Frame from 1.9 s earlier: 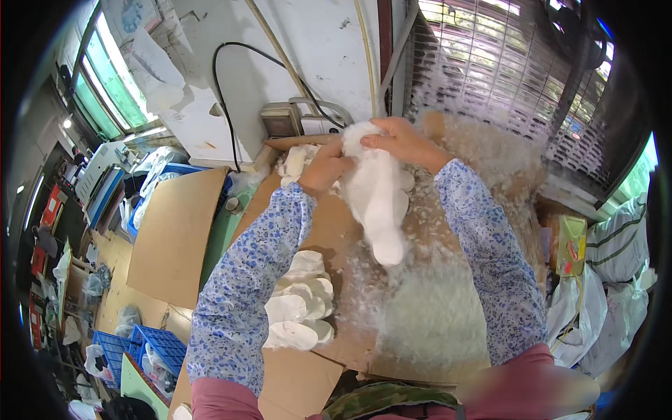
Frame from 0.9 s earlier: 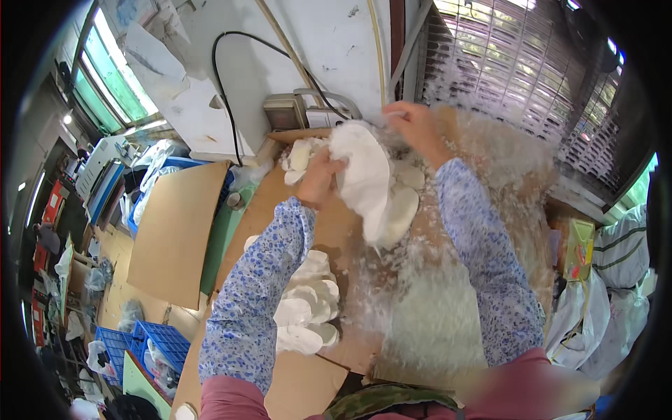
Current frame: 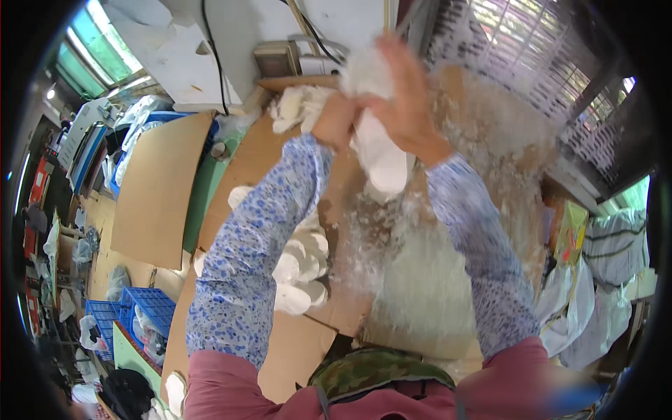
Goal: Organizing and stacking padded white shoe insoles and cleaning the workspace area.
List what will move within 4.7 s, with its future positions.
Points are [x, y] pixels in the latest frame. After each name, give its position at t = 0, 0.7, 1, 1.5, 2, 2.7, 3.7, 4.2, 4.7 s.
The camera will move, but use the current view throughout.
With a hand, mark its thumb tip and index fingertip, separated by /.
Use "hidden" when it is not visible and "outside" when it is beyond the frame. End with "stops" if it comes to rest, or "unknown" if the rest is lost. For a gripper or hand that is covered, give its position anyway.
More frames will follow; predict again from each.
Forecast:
bunch of white padded insoles: [378, 134] [323, 115] [289, 114] [253, 132] [247, 139] [364, 202] [321, 168] [209, 99] [237, 131]
white padded insole: hidden hidden hidden [372, 131] [378, 93] [399, 26] [371, 162] [310, 46] hidden
left hand: [360, 98]/[363, 90] [291, 85]/[299, 82] [251, 99]/[254, 92] [215, 115]/[224, 107] [220, 124]/[228, 109] [361, 163]/[374, 144] [320, 145]/[335, 126] [176, 78]/[171, 73] [225, 89]/[227, 72]
right hand: [383, 93]/[398, 70] [355, 160]/[347, 162] [374, 174]/[370, 182] [374, 112]/[383, 107] [372, 82]/[375, 83] [412, 28]/[413, 32] [409, 147]/[411, 147] [382, 136]/[378, 129] [392, 175]/[386, 167]

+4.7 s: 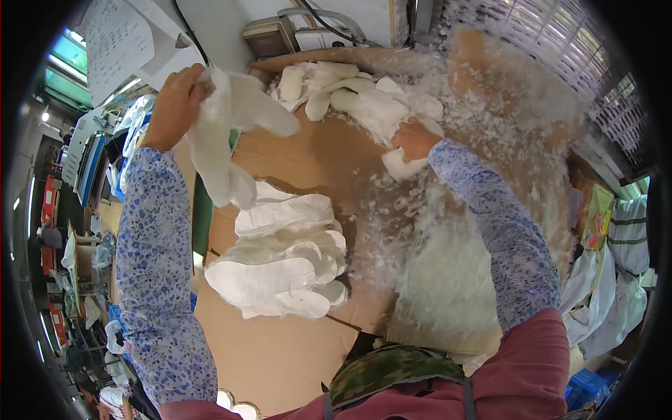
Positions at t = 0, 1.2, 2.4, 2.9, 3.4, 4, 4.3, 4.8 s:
bunch of white padded insoles: [223, 131] [291, 168] [350, 182] [265, 193] [243, 209] [243, 209] hidden hidden
bunch of white padded insoles: hidden hidden hidden hidden [316, 101] [271, 94] [301, 111] [381, 186]
left hand: [201, 87]/[201, 66] [242, 95]/[249, 74] [313, 98]/[312, 50] [208, 172]/[196, 155] [225, 240]/[207, 210] [249, 214]/[254, 186] [285, 124]/[321, 126] [367, 168]/[392, 169]
right hand: [406, 157]/[399, 148] [375, 24]/[393, 11] [320, 120]/[312, 85] [326, 202]/[323, 195] [314, 111]/[311, 105] [280, 71]/[279, 76] [305, 92]/[293, 94] [393, 235]/[391, 222]

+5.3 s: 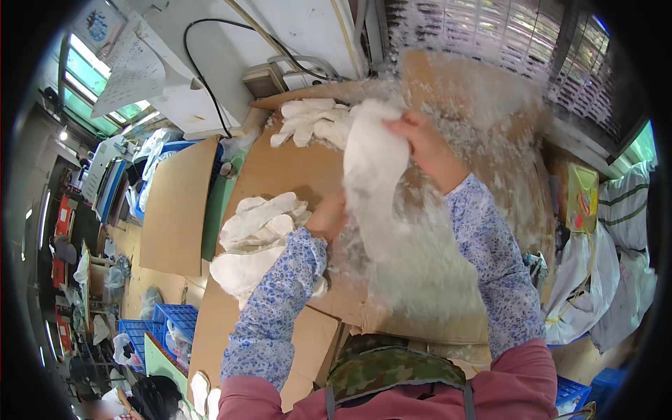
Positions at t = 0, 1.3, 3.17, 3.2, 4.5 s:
bunch of white padded insoles: [374, 173] [294, 58] [297, 169] [292, 170] [280, 165]
left hand: [350, 188]/[365, 185] [279, 102]/[288, 96] [275, 138]/[278, 112] [276, 140]/[278, 109] [250, 149]/[259, 137]
right hand: [386, 124]/[379, 119] [363, 136]/[359, 130] [340, 109]/[336, 95] [335, 115]/[331, 103] [329, 106]/[338, 99]

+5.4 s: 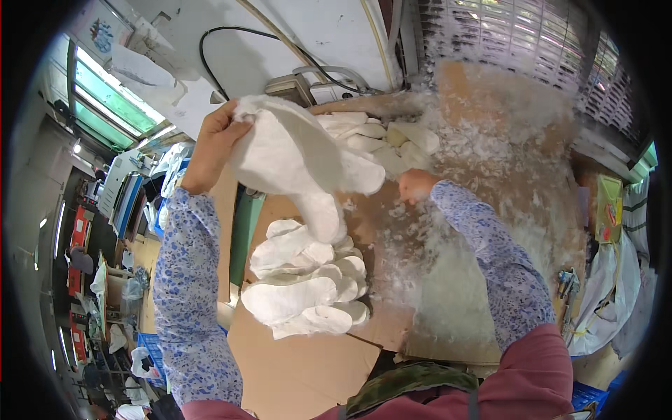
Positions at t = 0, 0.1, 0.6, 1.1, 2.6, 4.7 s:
bunch of white padded insoles: [289, 163] [288, 170] [228, 127] [269, 146] [286, 194] [244, 205]
left hand: [248, 121]/[255, 107] [251, 126]/[261, 113] [185, 93]/[187, 83] [237, 145]/[235, 135] [256, 184]/[261, 156] [212, 156]/[232, 142]
right hand: [395, 197]/[402, 201] [384, 169]/[392, 172] [363, 205]/[366, 207] [424, 144]/[424, 132] [397, 150]/[398, 145] [375, 187]/[379, 172]

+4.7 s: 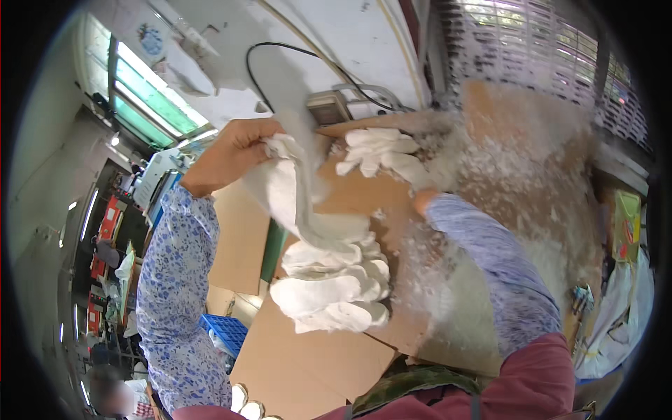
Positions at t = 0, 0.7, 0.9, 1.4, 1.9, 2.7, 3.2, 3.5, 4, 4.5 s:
bunch of white padded insoles: [294, 194] [267, 196] [290, 199] [291, 220] [319, 186] [322, 236] [326, 222] hidden hidden hidden
bunch of white padded insoles: hidden hidden hidden hidden hidden [367, 156] [385, 151] [350, 175] [383, 161] [348, 149]
left hand: [270, 154]/[287, 145] [242, 167]/[259, 154] [257, 179]/[276, 166] [265, 199]/[287, 185] [299, 135]/[295, 122] [293, 258]/[301, 235] [301, 236]/[312, 220] [338, 170]/[333, 146] [363, 158]/[370, 137] [343, 113]/[358, 118]
right hand: [406, 197]/[410, 184] [406, 192]/[407, 191] [304, 134]/[298, 113] [375, 194]/[380, 185] [331, 201]/[331, 164] [361, 231]/[351, 222] [403, 136]/[407, 131] [363, 146]/[358, 138] [390, 139]/[391, 138] [439, 189]/[434, 184]

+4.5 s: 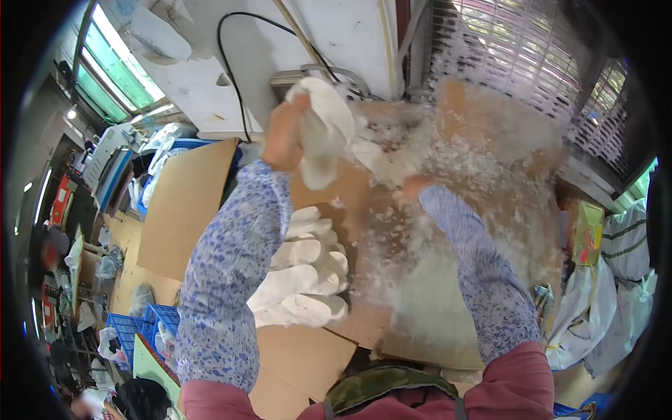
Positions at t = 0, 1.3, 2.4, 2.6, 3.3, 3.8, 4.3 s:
bunch of white padded insoles: [322, 128] [283, 134] [450, 241] [454, 249] [448, 270] [400, 199] [312, 192]
white padded insole: hidden [407, 75] [473, 180] [472, 186] [464, 214] hidden hidden
left hand: [320, 88]/[335, 96] [275, 126]/[276, 118] [414, 208]/[430, 198] [416, 210]/[434, 200] [413, 217]/[423, 209] [365, 153]/[371, 156] [289, 134]/[300, 137]
right hand: [408, 180]/[403, 174] [416, 79]/[414, 82] [500, 166]/[488, 152] [497, 174]/[487, 160] [481, 202]/[471, 192] [509, 147]/[486, 132] [417, 173]/[411, 163]

